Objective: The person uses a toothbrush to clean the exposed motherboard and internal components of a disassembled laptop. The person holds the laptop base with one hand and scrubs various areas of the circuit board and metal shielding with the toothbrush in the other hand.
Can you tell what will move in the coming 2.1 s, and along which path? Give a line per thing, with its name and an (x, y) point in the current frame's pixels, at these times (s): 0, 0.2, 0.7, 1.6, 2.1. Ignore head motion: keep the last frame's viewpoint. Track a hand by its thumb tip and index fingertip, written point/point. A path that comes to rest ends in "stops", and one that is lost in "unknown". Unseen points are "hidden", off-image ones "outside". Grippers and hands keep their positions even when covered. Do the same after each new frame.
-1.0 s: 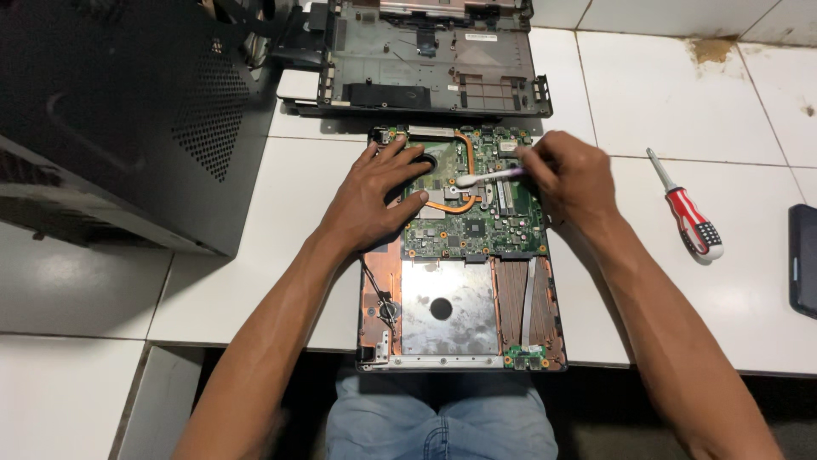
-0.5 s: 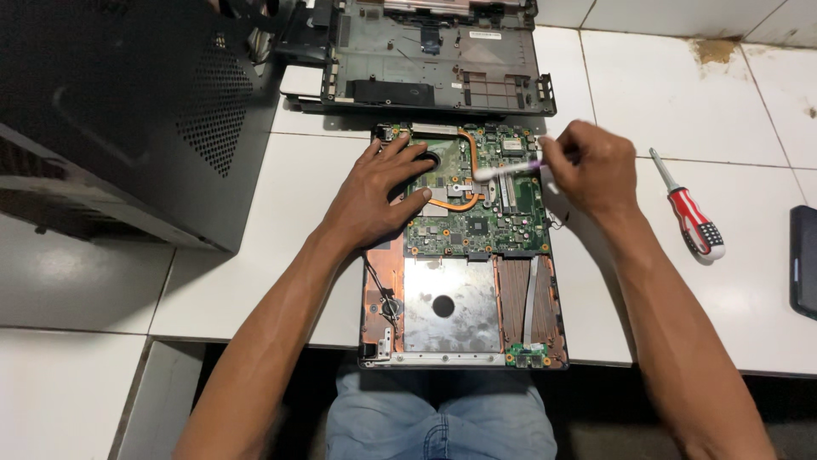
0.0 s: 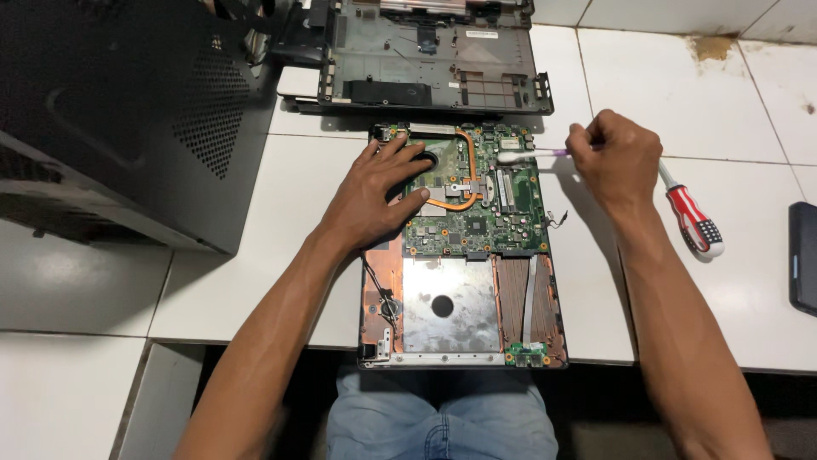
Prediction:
white and purple toothbrush: (549, 153) (553, 165) (535, 176) (546, 157) (546, 157)
right hand: (577, 128)/(593, 149) (572, 136)/(592, 154) (546, 146)/(565, 162) (571, 132)/(587, 152) (576, 131)/(588, 153)

